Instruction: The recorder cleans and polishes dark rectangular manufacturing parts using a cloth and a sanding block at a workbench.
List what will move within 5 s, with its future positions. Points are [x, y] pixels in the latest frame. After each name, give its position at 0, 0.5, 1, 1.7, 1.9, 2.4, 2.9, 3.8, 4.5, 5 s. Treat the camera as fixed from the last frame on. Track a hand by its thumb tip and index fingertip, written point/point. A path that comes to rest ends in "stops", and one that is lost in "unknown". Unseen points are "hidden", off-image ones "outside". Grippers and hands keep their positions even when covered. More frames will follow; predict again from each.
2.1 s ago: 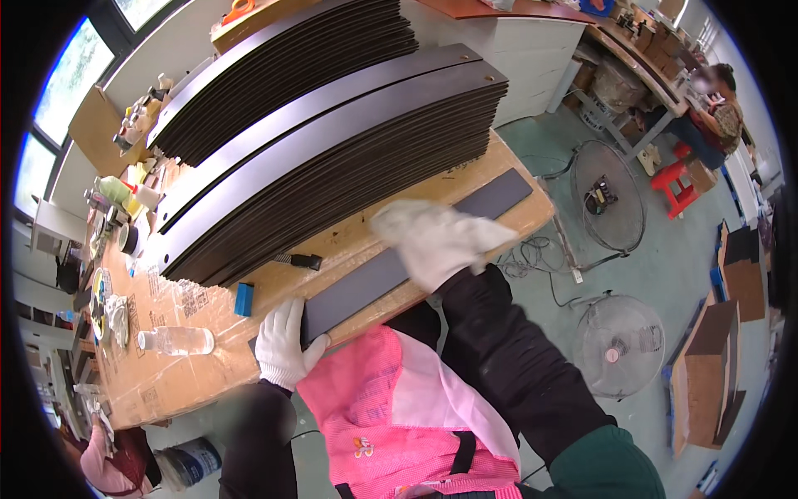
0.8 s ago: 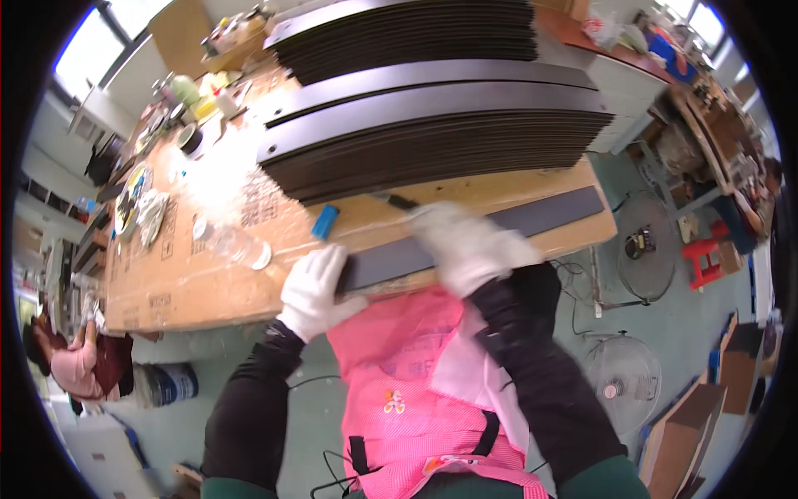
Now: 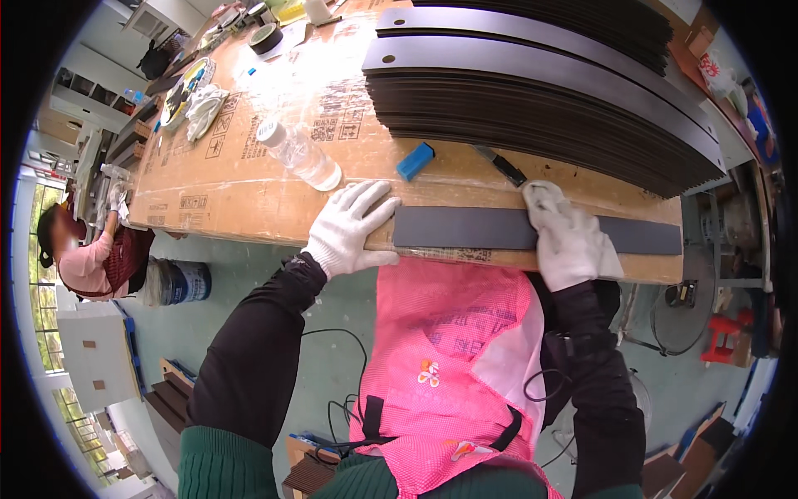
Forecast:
long dark gray strip with holes: [505, 228] [548, 229] [527, 232] [536, 233] [523, 229] [518, 229] [527, 230] [503, 230] [516, 231] [528, 231]
white cleaning cloth: [555, 212] [486, 235] [589, 197] [620, 203] stops
black-handled scraper blade: [503, 165] [503, 165] [503, 165] [472, 227] [440, 253] [443, 249] [555, 250] [523, 240] [547, 234] [411, 241]
left hand: [392, 258]/[397, 199] [393, 257]/[396, 199] [398, 254]/[404, 200] [395, 262]/[400, 201] [404, 256]/[410, 197] [401, 258]/[413, 196] [392, 256]/[403, 192] [396, 259]/[397, 188] stops
right hand: [518, 243]/[501, 219] [466, 263]/[458, 246] [581, 206]/[577, 196] [486, 228]/[484, 211] [439, 262]/[440, 236] [436, 259]/[432, 235] [545, 253]/[549, 238] [528, 246]/[531, 230] [542, 225]/[553, 234] [418, 234]/[431, 235]

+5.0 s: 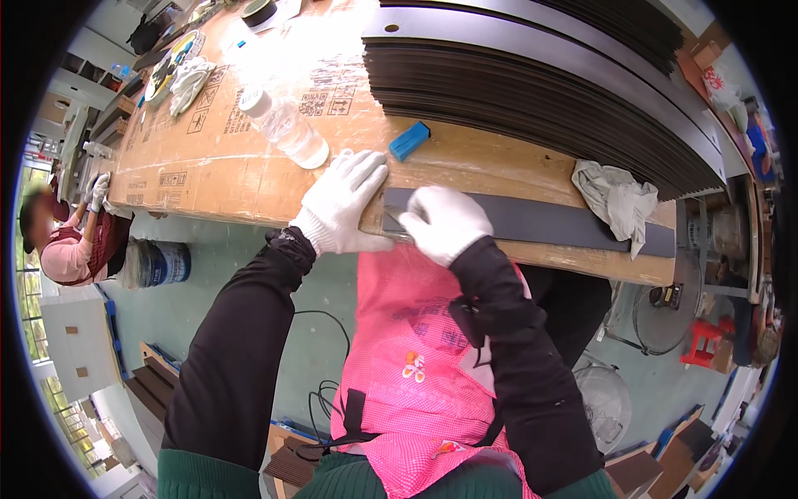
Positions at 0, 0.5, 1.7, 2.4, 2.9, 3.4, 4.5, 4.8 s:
long dark gray strip with holes: [524, 221] [518, 219] [517, 221] [561, 244] [626, 315] [503, 289] [645, 53] [634, 6]
white cleaning cloth: [616, 198] [616, 198] [629, 215] [584, 355] [558, 379] [625, 232] [643, 218] [642, 219]
black-handled scraper blade: [399, 225] [543, 182] [464, 147] stops
left hand: [387, 240]/[384, 164] [385, 234]/[396, 181] [343, 241]/[352, 193] [409, 300]/[415, 244] [507, 397]/[528, 366] [318, 345]/[340, 388] [437, 75]/outside outside
right hand: [407, 217]/[421, 219] [565, 171]/[565, 171] [621, 208]/[622, 218] [611, 336]/[602, 332] [546, 387]/[554, 371] [610, 233]/[612, 235] [646, 225]/[657, 222] [642, 226]/[655, 225]

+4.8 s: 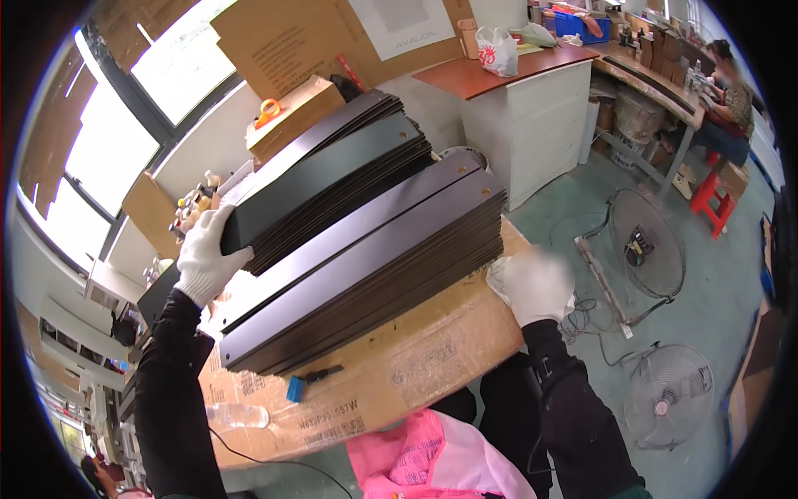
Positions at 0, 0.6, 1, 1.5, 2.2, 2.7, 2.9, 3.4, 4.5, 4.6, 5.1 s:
long dark gray strip with holes: [318, 175] [357, 210] [355, 211] [358, 216] [342, 223] [356, 214] [349, 200] [176, 229] [351, 475] stops
white cleaning cloth: [509, 277] [519, 283] [519, 282] [520, 283] [516, 280] [515, 281] [507, 287] [454, 294] [440, 322] stops
blue sanding block: [295, 389] [295, 389] [295, 389] [295, 389] [295, 389] [295, 389] [295, 389] [295, 389] [309, 404] [299, 403] [286, 414]
left hand: [244, 254]/[229, 208] [315, 245]/[311, 215] [315, 251]/[308, 222] [320, 257]/[303, 239] [308, 243]/[300, 230] [326, 252]/[308, 230] [309, 228]/[299, 204] [153, 295]/[123, 267] outside stops
right hand: [512, 282]/[523, 266] [525, 292]/[532, 272] [529, 293]/[535, 271] [529, 293]/[535, 271] [523, 291]/[531, 271] [523, 290]/[532, 271] [510, 297]/[517, 274] [454, 306]/[460, 278] [310, 408]/[306, 391] [303, 409]/[298, 392] [291, 421]/[282, 405]

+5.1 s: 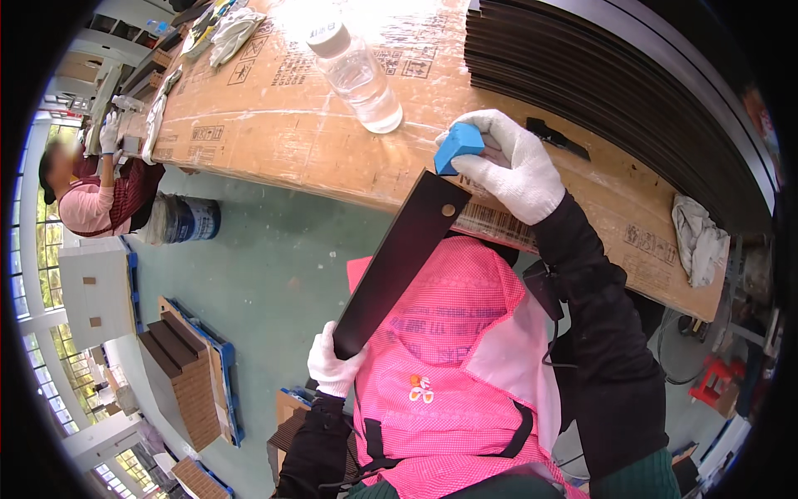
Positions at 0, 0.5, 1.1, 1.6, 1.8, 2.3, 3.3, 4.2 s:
long dark gray strip with holes: [393, 268] [385, 270] [382, 266] [379, 269] [379, 271] [381, 267] [381, 270] [374, 268]
blue sanding block: [458, 147] [439, 144] [440, 131] [470, 152] [428, 141] [483, 171] [418, 139] [572, 173]
left hand: [363, 345]/[332, 322] [359, 342]/[327, 320] [353, 342]/[327, 320] [360, 343]/[332, 320] [361, 342]/[333, 319] [368, 342]/[343, 315] [372, 343]/[342, 313] [387, 338]/[348, 293]
right hand: [450, 161]/[447, 127] [431, 157]/[429, 124] [430, 151]/[431, 117] [457, 171]/[452, 137] [428, 165]/[423, 130] [477, 187]/[476, 154] [420, 159]/[415, 126] [579, 178]/[572, 152]

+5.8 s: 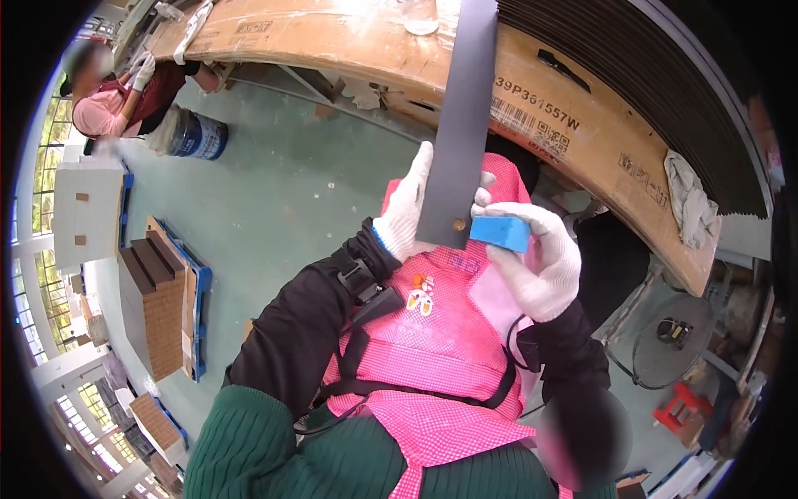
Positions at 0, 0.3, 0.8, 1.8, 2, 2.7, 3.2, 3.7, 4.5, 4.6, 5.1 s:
long dark gray strip with holes: [464, 119] [471, 125] [474, 132] [461, 108] [451, 105] [460, 118] [473, 127] [470, 107] outside [637, 36] [697, 180]
blue sanding block: [499, 232] [462, 272] [502, 272] [556, 265] [558, 260] [460, 276] [509, 274] [546, 255] [647, 222] [652, 236] [667, 216]
left hand: [421, 142]/[481, 161] [435, 144]/[499, 177] [436, 145]/[502, 179] [430, 153]/[477, 182] [415, 154]/[449, 173] [420, 146]/[466, 160] [435, 142]/[488, 162] [477, 189]/[491, 198] [486, 123]/[451, 39] [471, 136]/[458, 58] [529, 149]/[580, 68]
right hand: [489, 254]/[506, 207] [465, 287]/[464, 256] [496, 289]/[500, 261] [538, 277]/[557, 253] [542, 268]/[564, 246] [458, 289]/[461, 265] [505, 291]/[511, 262] [533, 265]/[553, 241] [639, 228]/[641, 205] [644, 243]/[644, 206] [657, 235]/[662, 184]

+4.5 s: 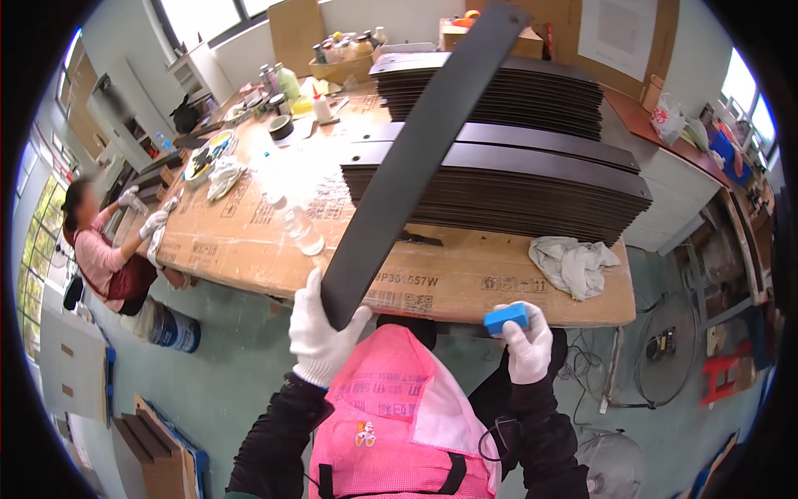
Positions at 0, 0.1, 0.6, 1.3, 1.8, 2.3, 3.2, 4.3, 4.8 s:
long dark gray strip with holes: [405, 175] [441, 184] [524, 264] [526, 91] [504, 138] [533, 124] hidden hidden hidden
long dark gray strip with holes: [505, 158] [505, 158] [505, 158] [505, 158] [505, 158] [505, 158] [471, 289] [480, 298] [489, 300]
white cleaning cloth: [572, 263] [572, 263] [572, 263] [572, 263] [572, 263] [572, 263] [572, 263] [624, 239] [612, 299]
blue sanding block: [505, 319] [505, 330] [484, 319] [545, 273] [546, 275] [545, 272] [524, 374] [469, 236] [469, 236]
left hand: [362, 311]/[317, 269] [359, 322]/[327, 278] [391, 319]/[388, 258] [494, 101]/[480, 79] [465, 148]/[459, 128] [489, 138]/[464, 128] [424, 306]/[417, 265] [454, 315]/[444, 276] [461, 317]/[452, 277]
right hand: [505, 326]/[508, 305] [507, 336]/[503, 308] [489, 333]/[482, 295] [549, 280]/[538, 272] [553, 291]/[538, 276] [549, 279]/[537, 266] [535, 369]/[511, 362] [629, 241]/[627, 230] [582, 293]/[584, 300]

